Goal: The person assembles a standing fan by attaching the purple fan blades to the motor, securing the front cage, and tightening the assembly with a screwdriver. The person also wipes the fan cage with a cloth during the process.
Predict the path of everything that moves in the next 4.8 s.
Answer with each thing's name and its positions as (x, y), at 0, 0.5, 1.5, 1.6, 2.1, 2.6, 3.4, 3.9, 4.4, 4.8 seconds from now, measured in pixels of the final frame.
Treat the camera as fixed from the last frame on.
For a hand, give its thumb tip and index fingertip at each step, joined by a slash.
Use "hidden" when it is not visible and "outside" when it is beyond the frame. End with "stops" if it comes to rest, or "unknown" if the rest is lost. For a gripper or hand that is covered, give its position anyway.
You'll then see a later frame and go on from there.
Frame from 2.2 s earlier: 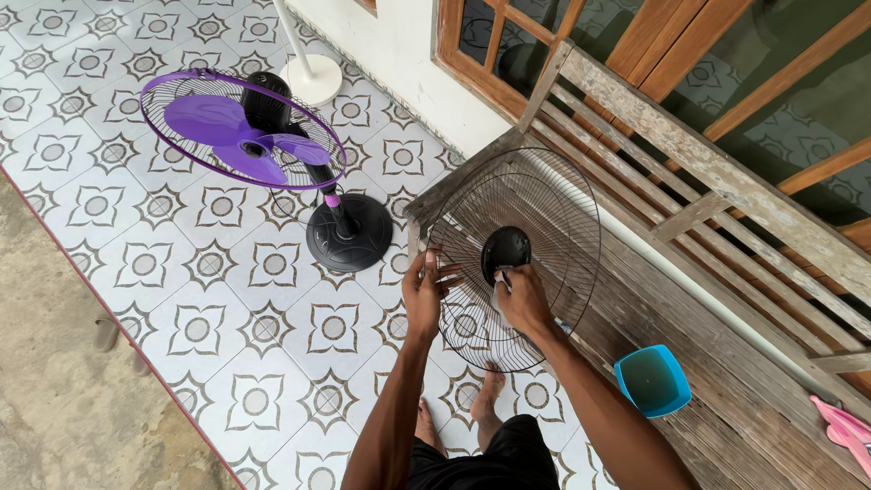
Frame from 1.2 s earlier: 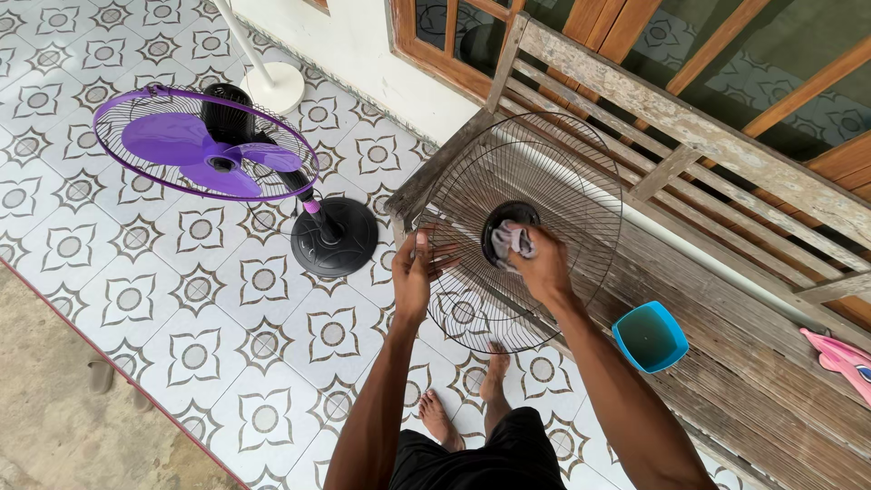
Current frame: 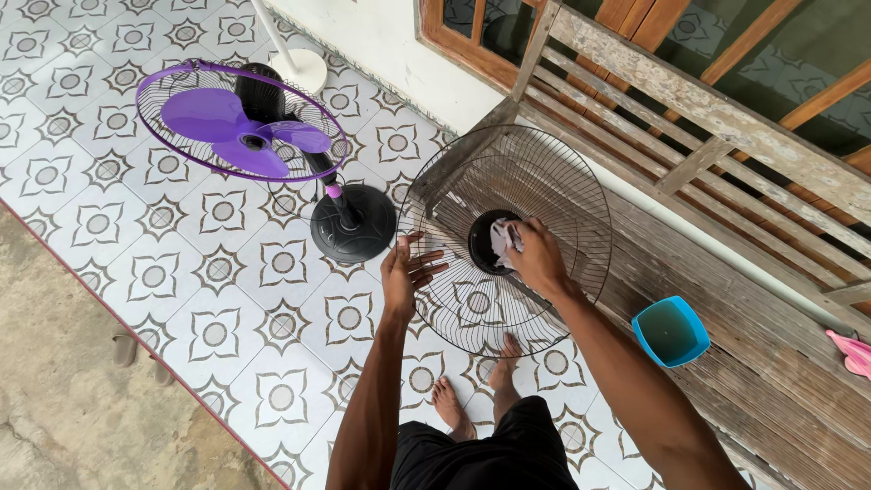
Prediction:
black wire front fan cage: (501, 241) (453, 251) (430, 229) (431, 234) (460, 205) (473, 170) (446, 165) (454, 177) (464, 166) (452, 177)
pale lilac cloth: (504, 242) (458, 249) (426, 235) (427, 242) (459, 222) (463, 215) (448, 203) (457, 183) (472, 202) (498, 179)
left hand: (405, 232)/(428, 232) (347, 273)/(371, 264) (331, 286)/(352, 267) (335, 279)/(355, 261) (372, 241)/(384, 228) (392, 222)/(400, 211) (374, 190)/(376, 181) (378, 201)/(384, 194) (394, 197)/(399, 192) (396, 200)/(392, 197)
right hand: (509, 253)/(510, 232) (457, 256)/(455, 239) (427, 246)/(423, 229) (431, 239)/(428, 227) (465, 217)/(459, 202) (485, 224)/(466, 201) (446, 210)/(437, 196) (459, 183)/(457, 163) (471, 193)/(470, 189) (505, 163)/(497, 155)

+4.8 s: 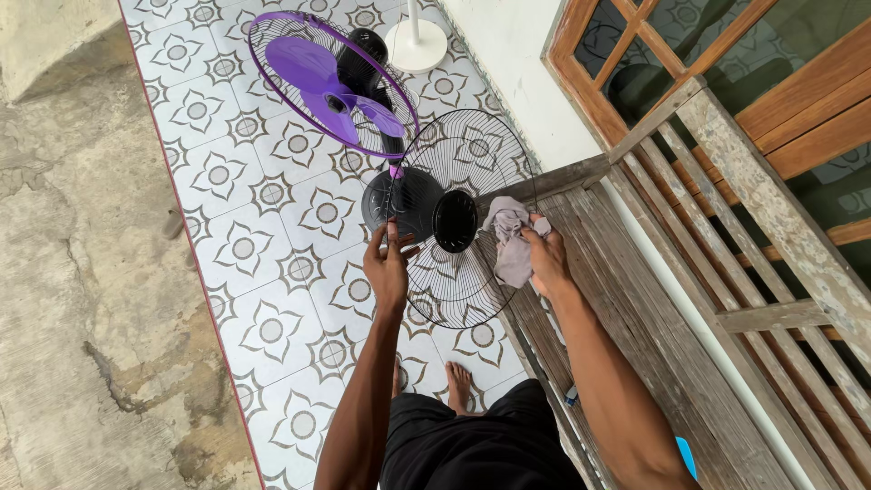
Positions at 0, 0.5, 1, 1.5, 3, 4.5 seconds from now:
black wire front fan cage: (459, 220) (394, 227) (294, 246) (228, 178) (451, 115) (562, 226)
pale lilac cloth: (512, 237) (422, 229) (388, 210) (388, 170) (538, 212) (583, 328)
screwdriver with blue and grey handle: (570, 393) hidden hidden hidden hidden (615, 338)
left hand: (390, 223)/(393, 215) (446, 319)/(407, 285) (161, 306)/(204, 295) (88, 194)/(113, 229) (354, 45)/(348, 86) (494, 194)/(491, 218)
right hand: (524, 224)/(522, 212) (409, 221)/(404, 213) (387, 178)/(395, 190) (388, 156)/(393, 149) (569, 179)/(573, 194) (581, 373)/(588, 363)

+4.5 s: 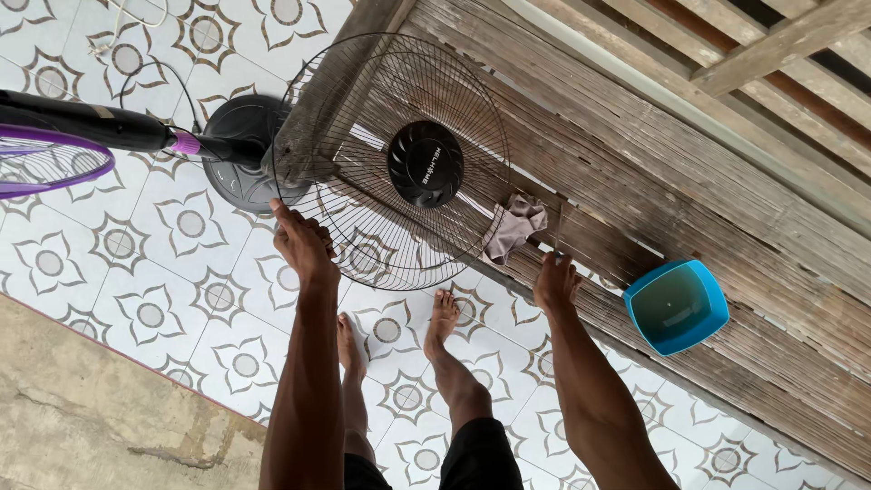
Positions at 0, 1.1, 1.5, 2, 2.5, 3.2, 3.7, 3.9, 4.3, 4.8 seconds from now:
black wire front fan cage: (406, 162) (168, 407) (57, 470) outside outside outside outside outside outside outside
screwdriver with blue and grey handle: (557, 249) outside outside outside outside outside outside outside outside outside
left hand: (269, 201)/(297, 231) outside outside outside outside outside outside outside outside outside
right hand: (543, 276)/(548, 259) (89, 473)/(84, 483) outside outside outside outside outside outside outside outside

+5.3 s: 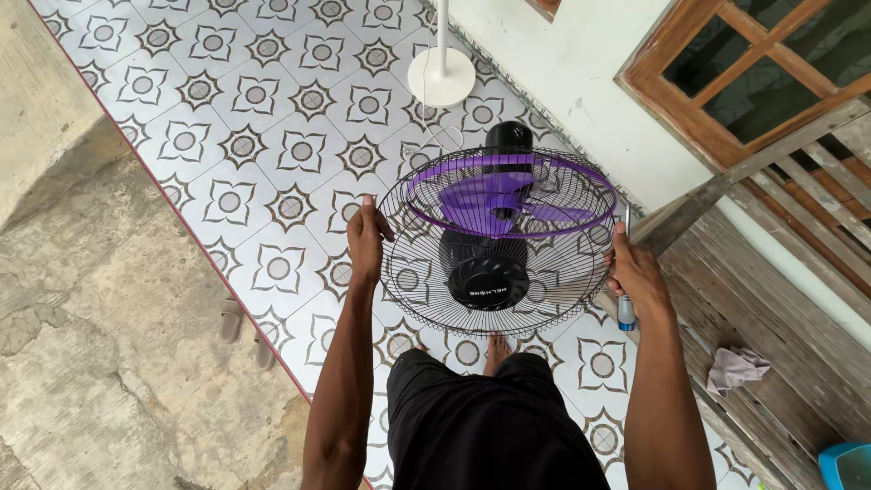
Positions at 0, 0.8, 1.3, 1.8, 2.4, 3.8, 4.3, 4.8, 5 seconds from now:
black wire front fan cage: (493, 252) (510, 266) (511, 233) (518, 222) (518, 220) (524, 207) (526, 204) stops
screwdriver with blue and grey handle: (626, 272) (642, 263) (629, 240) stops
left hand: (363, 197)/(379, 228) (395, 237)/(404, 230) (391, 210)/(401, 216) (404, 192)/(411, 203) (406, 192)/(413, 203) (416, 165)/(430, 182) (419, 162)/(432, 170) (422, 168)/(423, 163) (423, 171)/(418, 168)
right hand: (620, 223)/(607, 264) (629, 247)/(617, 255) (619, 213)/(599, 214) (629, 209)/(611, 211) (631, 205)/(614, 213) (636, 197)/(618, 202) stops

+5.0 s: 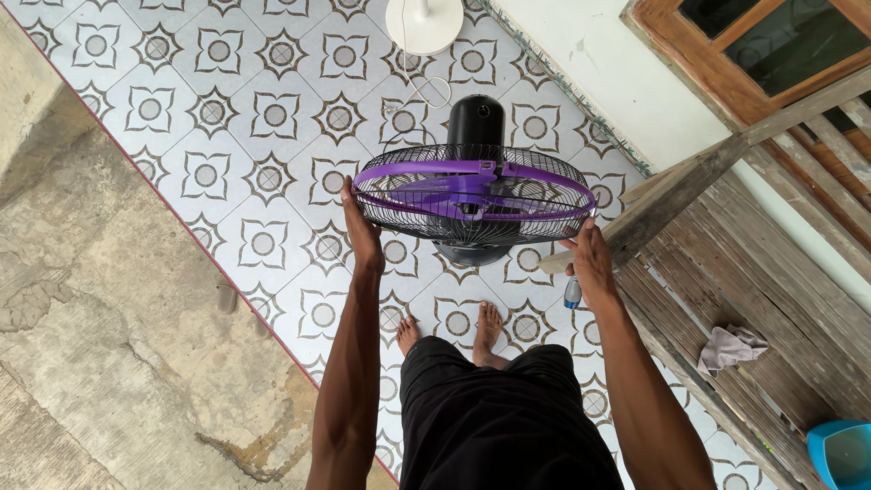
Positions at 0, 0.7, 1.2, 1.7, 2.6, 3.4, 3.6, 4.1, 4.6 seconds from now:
screwdriver with blue and grey handle: (581, 260) (584, 249) (582, 249) (582, 252) (572, 253) (566, 256) stops
left hand: (340, 194)/(348, 179) (341, 196)/(351, 179) (342, 195)/(351, 178) (347, 189)/(364, 180) (372, 181)/(352, 162) (490, 183)/(469, 153) (486, 183)/(470, 152) (482, 190)/(472, 158) (481, 184)/(477, 160)
right hand: (590, 219)/(580, 217) (589, 209)/(579, 212) (589, 207)/(581, 209) (593, 206)/(588, 203) (593, 200)/(585, 200) (590, 202)/(585, 202) (590, 204)/(582, 205) stops

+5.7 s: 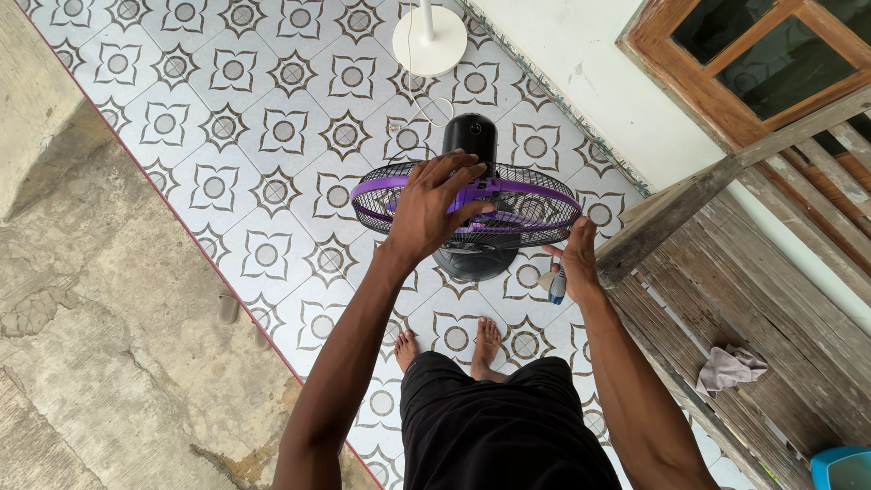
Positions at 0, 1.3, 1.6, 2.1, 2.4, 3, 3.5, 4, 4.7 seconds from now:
black wire front fan cage: (471, 227) (467, 223) (475, 219) (493, 221) (481, 220) (467, 221) (452, 223) (439, 242) (423, 246)
screwdriver with blue and grey handle: (563, 268) (566, 266) (566, 264) (572, 264) (566, 266) (555, 264) (616, 260) (538, 249) (496, 258)
purple and black standing fan: (467, 197) (468, 195) (474, 189) (491, 194) (478, 194) (467, 196) (454, 200) (446, 216) (438, 222)
left hand: (492, 210)/(482, 166) outside outside/(378, 470) (334, 169)/(364, 161) (361, 161)/(390, 166) (348, 165)/(376, 168) (338, 162)/(360, 158) (416, 187)/(410, 156) (435, 222)/(439, 196)
right hand: (587, 217)/(582, 214) (589, 213)/(587, 213) (593, 212)/(587, 209) (614, 216)/(586, 226) (612, 222)/(577, 235) (596, 220)/(566, 227) (616, 228)/(624, 236) (537, 257)/(523, 227) (511, 279)/(499, 250)

